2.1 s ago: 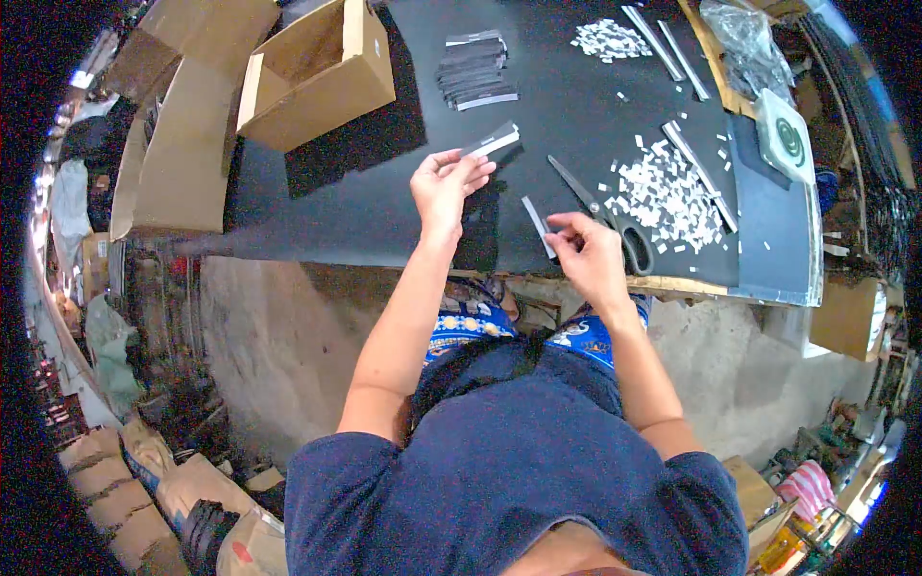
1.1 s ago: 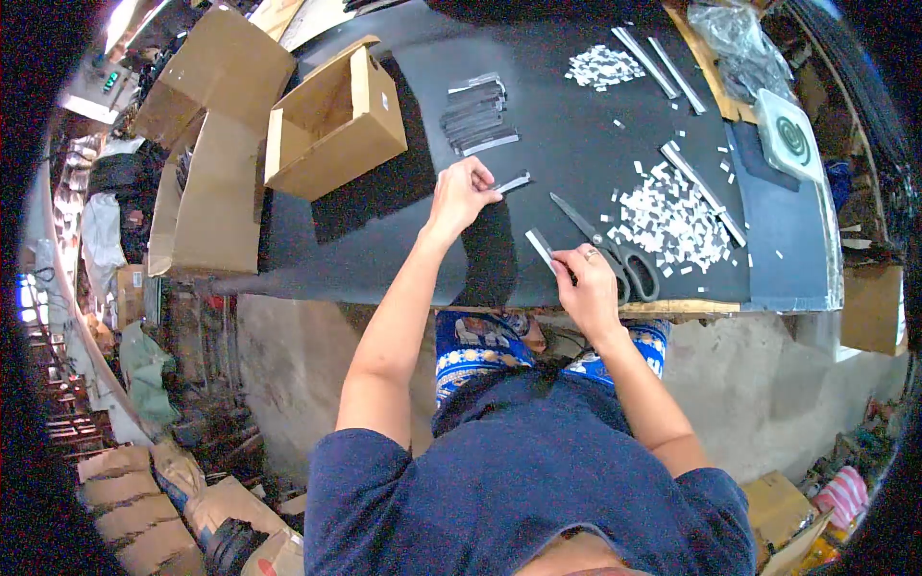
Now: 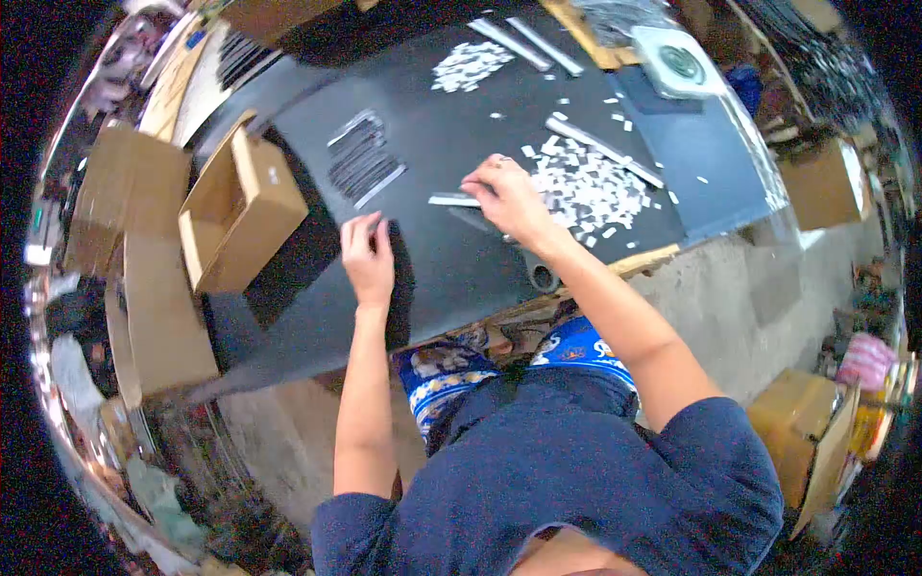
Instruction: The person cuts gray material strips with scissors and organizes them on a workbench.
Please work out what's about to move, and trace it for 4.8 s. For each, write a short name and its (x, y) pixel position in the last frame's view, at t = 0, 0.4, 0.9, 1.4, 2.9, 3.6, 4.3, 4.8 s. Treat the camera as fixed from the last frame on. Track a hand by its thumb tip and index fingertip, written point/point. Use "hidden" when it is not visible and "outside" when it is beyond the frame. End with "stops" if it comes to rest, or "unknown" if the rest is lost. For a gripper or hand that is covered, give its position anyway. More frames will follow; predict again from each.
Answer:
bundle of long gray strips: (605, 150) (605, 150) (594, 145) (610, 117) (326, 274) stops
left hand: (384, 223)/(379, 216) (390, 224)/(388, 218) (391, 223)/(390, 218) (385, 225)/(384, 217) (324, 294)/(303, 267) (370, 311)/(361, 299) stops
right hand: (471, 187)/(472, 180) (634, 168)/(637, 155) (627, 173)/(638, 164) (661, 140)/(664, 132) (345, 259)/(339, 245) (522, 46)/(529, 40) (515, 53)/(524, 36) (511, 47)/(524, 33)

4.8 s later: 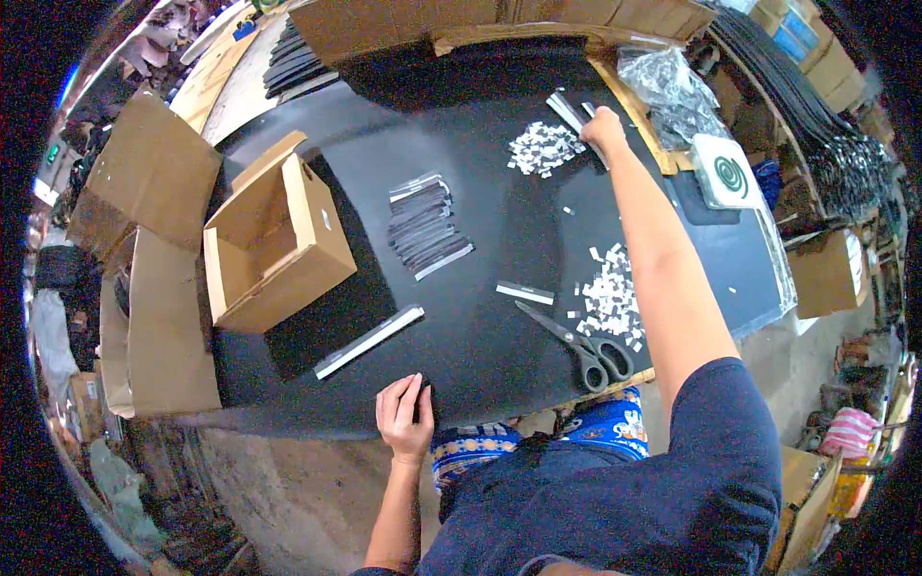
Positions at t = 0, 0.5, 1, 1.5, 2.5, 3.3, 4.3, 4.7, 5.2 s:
short gray and white strip: (524, 292) (524, 292) (524, 292) (524, 292) (524, 292) (524, 292) (518, 290) (477, 293) (445, 303)
bundle of long gray strips: (579, 125) (519, 147) (381, 369) (381, 361) stops
bundle of long gray strips: (589, 109) (589, 109) (589, 109) (589, 109) (612, 138) (440, 386) (399, 402) stops
gray-handled scissors: (583, 346) (583, 346) (583, 346) (583, 346) (583, 346) (583, 346) (576, 342) (547, 359) (527, 369)
left hand: (424, 388)/(419, 377) (419, 391)/(413, 381) (440, 417)/(428, 401) (442, 416)/(432, 399) (436, 393)/(432, 392) (463, 442)/(459, 438) (510, 298)/(511, 289) (469, 308)/(465, 299) (531, 357)/(524, 301)
right hand: (581, 134)/(593, 120) (525, 165)/(526, 150) (392, 374)/(380, 359) (398, 357)/(394, 341) (611, 148)/(626, 140) (457, 388)/(450, 368) (599, 373)/(607, 351) (571, 392)/(577, 375) (619, 340)/(665, 306)

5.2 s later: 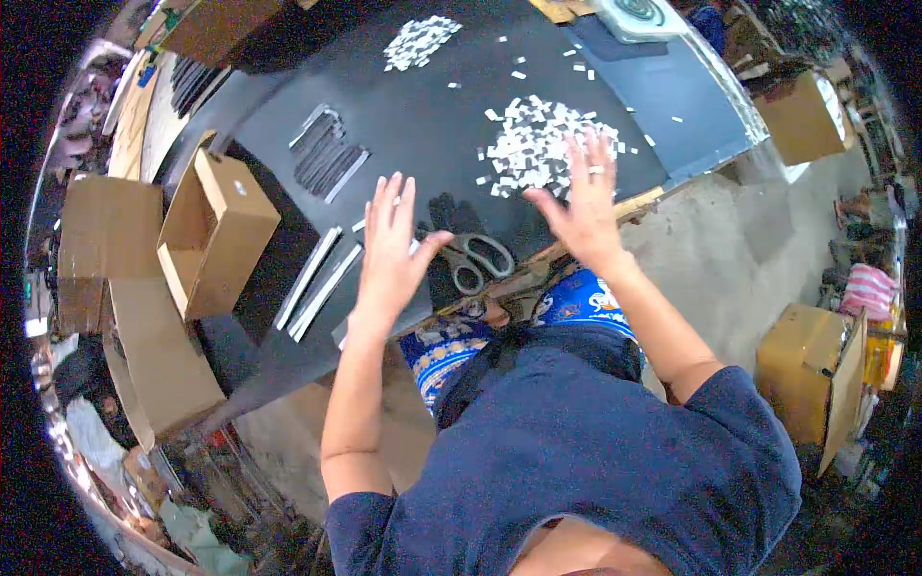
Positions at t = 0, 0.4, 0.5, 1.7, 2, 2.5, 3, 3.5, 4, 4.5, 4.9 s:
left hand: (440, 235)/(408, 179) (527, 218)/(477, 122) (526, 217)/(483, 121) stops
right hand: (535, 191)/(575, 138) (637, 163)/(670, 139) (650, 172)/(670, 148) (655, 137)/(675, 123) (667, 135)/(678, 127) (658, 138)/(669, 132) (659, 137)/(671, 135) (620, 111)/(618, 104) (636, 112)/(634, 103) (625, 106)/(625, 104) (668, 118)/(673, 113)

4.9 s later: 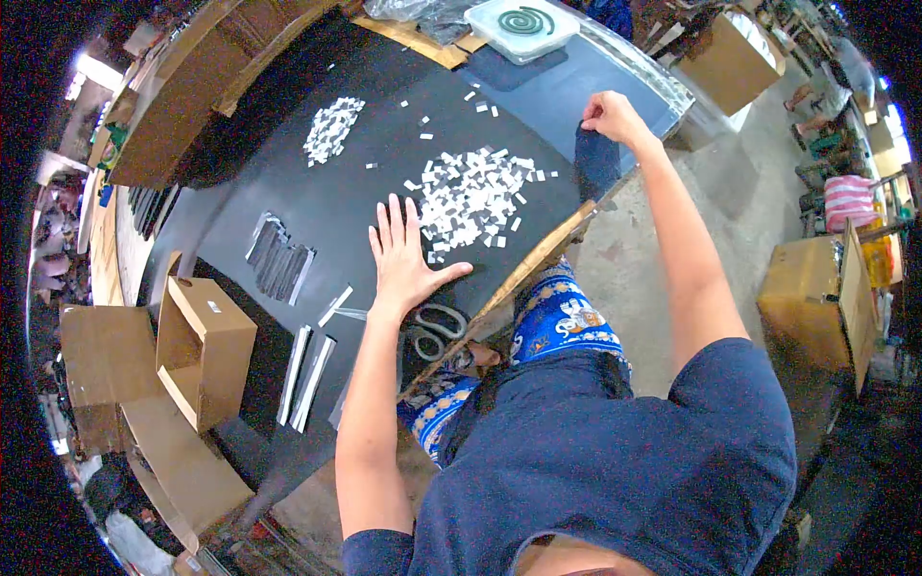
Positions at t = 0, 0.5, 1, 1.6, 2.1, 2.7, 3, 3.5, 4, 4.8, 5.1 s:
tiny white offcut: (585, 124) (585, 126) (589, 128) (593, 128) hidden hidden hidden hidden hidden (597, 142) (599, 143)
right hand: (582, 125)/(586, 118) (584, 127)/(591, 124) (587, 127)/(595, 124) (598, 120)/(598, 121) (596, 126)/(594, 123) (595, 127)/(591, 120) (597, 132)/(594, 131) (596, 130)/(592, 124) (601, 130)/(598, 124) (599, 139)/(603, 139) (602, 142)/(604, 141)

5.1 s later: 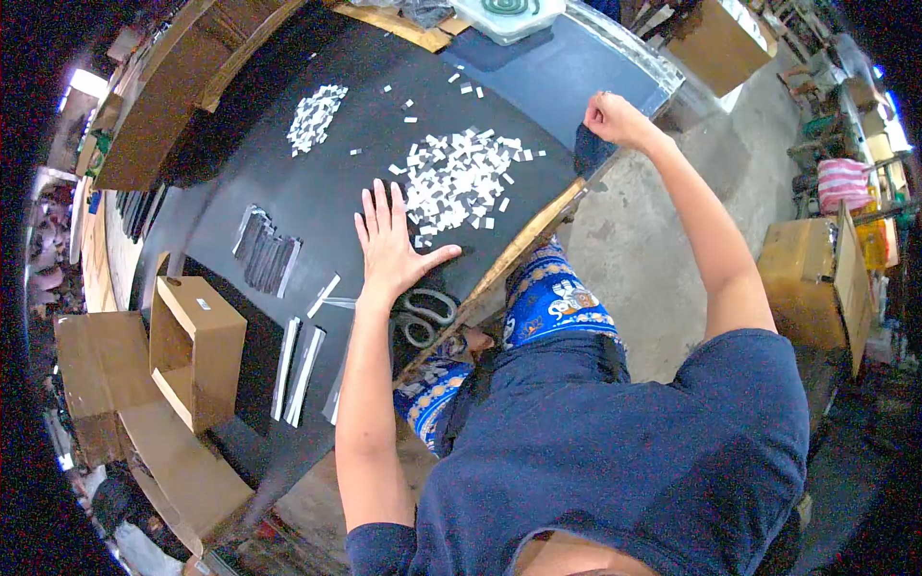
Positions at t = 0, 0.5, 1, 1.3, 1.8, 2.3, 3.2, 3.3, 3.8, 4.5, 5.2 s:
tiny white offcut: (588, 121) (511, 133) hidden hidden hidden hidden hidden hidden hidden hidden hidden
right hand: (591, 120)/(593, 120) (517, 131)/(518, 125) (447, 154)/(493, 106) (418, 105)/(430, 80) (478, 70)/(458, 66) (492, 78)/(489, 67) (487, 73)/(493, 69) (481, 71)/(484, 69) (446, 95)/(457, 60) (375, 138)/(367, 128) (436, 119)/(422, 104)

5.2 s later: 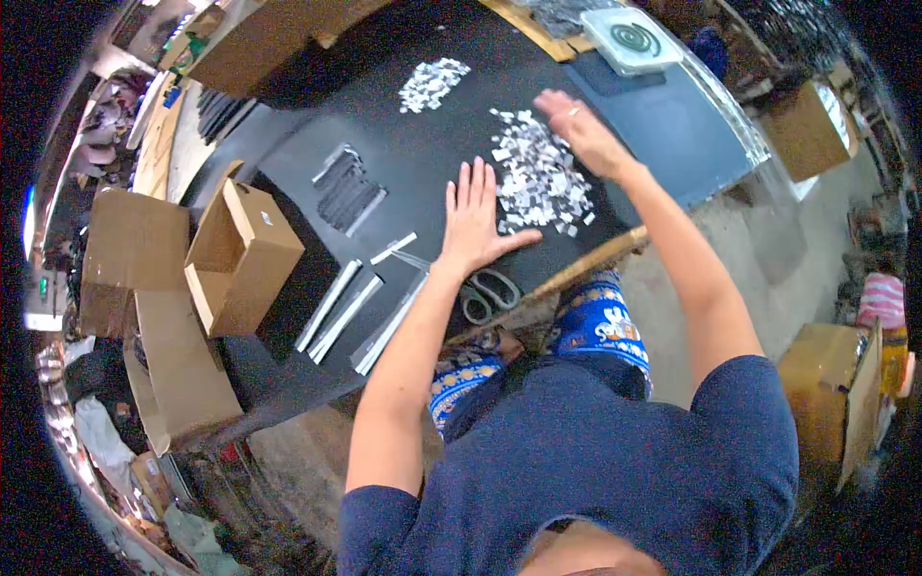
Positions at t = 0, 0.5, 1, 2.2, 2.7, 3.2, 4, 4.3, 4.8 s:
large pile of white offcuts: (542, 174) (545, 166) (522, 145) (459, 91) (459, 91) (459, 91) (454, 90) (459, 103) (459, 103)
left hand: (533, 237)/(485, 166) (572, 223)/(571, 168) (576, 185)/(594, 166) (547, 155)/(570, 131) (557, 172)/(572, 137) (532, 185)/(549, 150) (485, 86)/(479, 51) (455, 39)/(432, 28) (464, 34)/(438, 25)
right hand: (553, 123)/(541, 105) (634, 109)/(649, 91) stops

